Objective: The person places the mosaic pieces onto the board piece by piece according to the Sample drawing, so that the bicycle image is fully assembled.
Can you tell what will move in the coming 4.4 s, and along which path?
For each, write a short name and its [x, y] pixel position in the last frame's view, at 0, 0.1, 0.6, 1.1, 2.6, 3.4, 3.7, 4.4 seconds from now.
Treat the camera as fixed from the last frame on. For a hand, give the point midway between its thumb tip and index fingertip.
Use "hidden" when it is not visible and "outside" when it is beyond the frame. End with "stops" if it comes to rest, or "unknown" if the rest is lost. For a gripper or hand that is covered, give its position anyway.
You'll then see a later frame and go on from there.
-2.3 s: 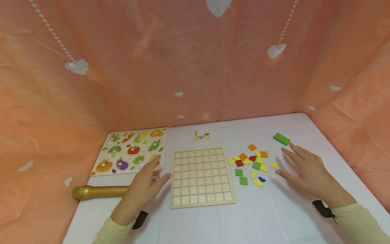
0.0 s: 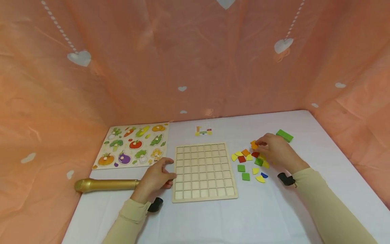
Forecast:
orange square tile: [255, 146] [245, 146] [199, 155] [187, 162] stops
right hand: [252, 149] [242, 148] [198, 156] [185, 163] [194, 156] [253, 144] stops

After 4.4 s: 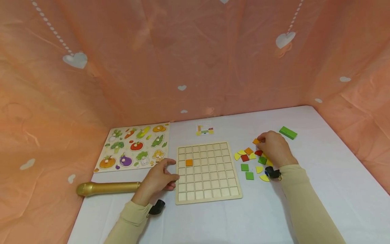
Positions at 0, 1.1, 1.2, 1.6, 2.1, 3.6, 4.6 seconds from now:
orange square tile: [256, 142] [201, 159] [194, 162] [188, 169] stops
right hand: [255, 144] [200, 159] [193, 163] [187, 169] [187, 169] [242, 150] [247, 152]

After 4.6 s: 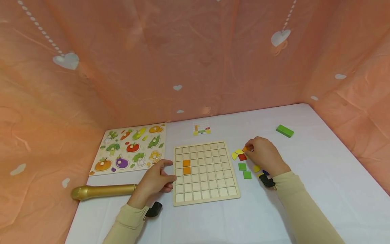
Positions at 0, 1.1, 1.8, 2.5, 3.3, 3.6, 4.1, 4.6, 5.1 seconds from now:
orange square tile: [246, 149] [246, 149] [230, 155] [188, 176] stops
right hand: [244, 151] [246, 151] [229, 156] [187, 177] stops

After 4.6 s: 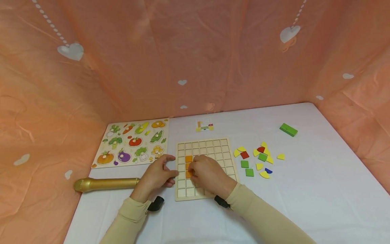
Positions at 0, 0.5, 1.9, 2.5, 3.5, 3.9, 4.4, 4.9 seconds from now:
yellow quarter-circle tile: [264, 144] [264, 144] [264, 144] [264, 144] [265, 142] [263, 141] [224, 149] [196, 156]
right hand: [188, 175] [188, 175] [259, 143] [260, 145] [262, 144] [259, 144] [222, 152] [194, 158]

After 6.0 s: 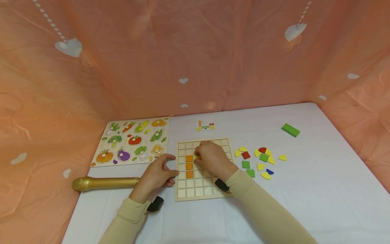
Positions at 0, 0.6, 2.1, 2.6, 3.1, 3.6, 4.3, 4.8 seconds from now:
yellow quarter-circle tile: [257, 154] [257, 154] [257, 154] [257, 154] [256, 151] [256, 152] [209, 164] [183, 181]
right hand: [193, 159] [194, 159] [233, 150] [255, 154] [253, 152] [254, 153] [209, 166] [185, 183]

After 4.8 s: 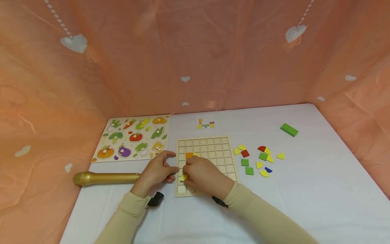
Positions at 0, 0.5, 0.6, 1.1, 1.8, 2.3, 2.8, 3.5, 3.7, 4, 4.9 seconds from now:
yellow quarter-circle tile: [270, 159] [270, 159] [270, 159] [270, 159] [270, 159] [270, 158] [270, 158] [269, 157] [257, 158] [233, 161] [189, 179]
right hand: [185, 179] [182, 181] [182, 181] [182, 180] [187, 177] [243, 163] [270, 160] [265, 160] [254, 161] [231, 163] [188, 180]

